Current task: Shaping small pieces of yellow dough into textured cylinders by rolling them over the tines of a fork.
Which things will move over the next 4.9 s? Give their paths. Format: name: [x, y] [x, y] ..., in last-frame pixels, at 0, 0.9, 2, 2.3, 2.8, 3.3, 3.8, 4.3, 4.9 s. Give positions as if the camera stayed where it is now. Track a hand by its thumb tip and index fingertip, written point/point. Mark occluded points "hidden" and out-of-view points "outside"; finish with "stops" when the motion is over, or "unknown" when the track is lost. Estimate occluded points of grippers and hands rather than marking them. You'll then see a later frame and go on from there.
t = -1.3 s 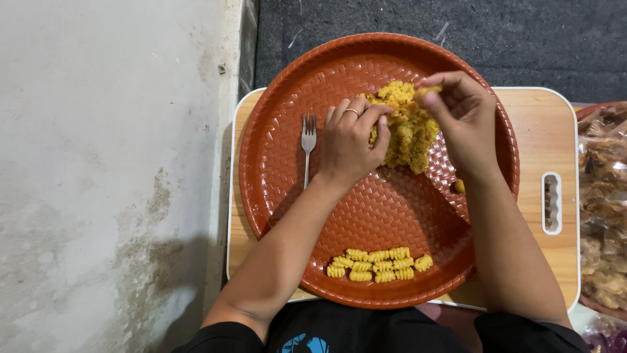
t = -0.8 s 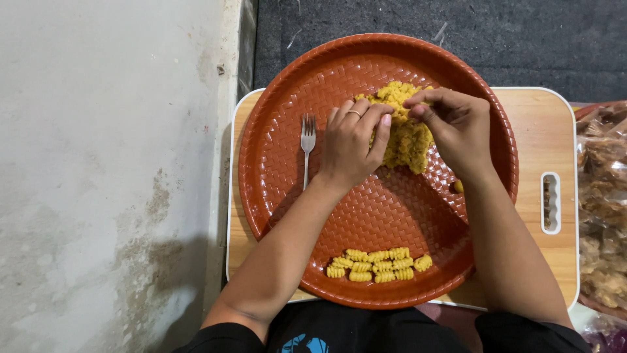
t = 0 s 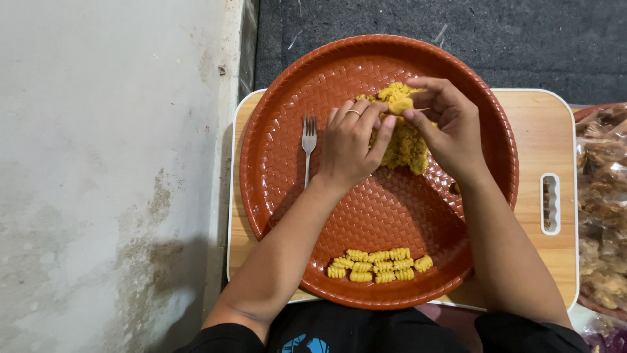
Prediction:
small piece of yellow dough: [401, 106] [400, 114] [390, 110] [395, 116] [350, 151] hidden hidden hidden hidden
left hand: [393, 120]/[388, 113] [401, 124]/[391, 114] [390, 118]/[380, 112] [394, 123]/[389, 121] [363, 121]/[385, 84] [386, 140]/[421, 100] [342, 198]/[379, 114] [384, 129]/[421, 90] [381, 128]/[411, 96]
right hand: [407, 106]/[410, 81] [405, 114]/[411, 101] [400, 112]/[395, 90] [393, 120]/[396, 108] [359, 152]/[354, 156] [333, 212]/[318, 151] [333, 229]/[310, 169] [343, 203]/[359, 117] [342, 238]/[315, 165]

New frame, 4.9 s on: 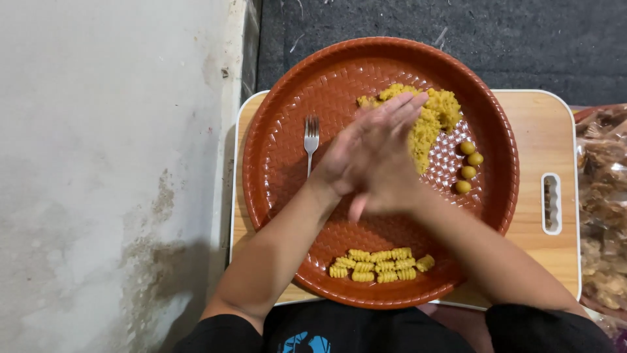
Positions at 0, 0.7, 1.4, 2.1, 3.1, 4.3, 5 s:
left hand: [384, 126]/[413, 95] [368, 119]/[410, 90] [371, 117]/[399, 81] [368, 116]/[397, 85] [341, 169]/[399, 100] [348, 117]/[395, 101] [370, 140]/[401, 95]
right hand: [345, 235]/[318, 162] [340, 203]/[329, 125] [332, 221]/[308, 147] [342, 223]/[325, 154] [334, 205]/[320, 136] [338, 205]/[318, 140] [336, 198]/[317, 131]

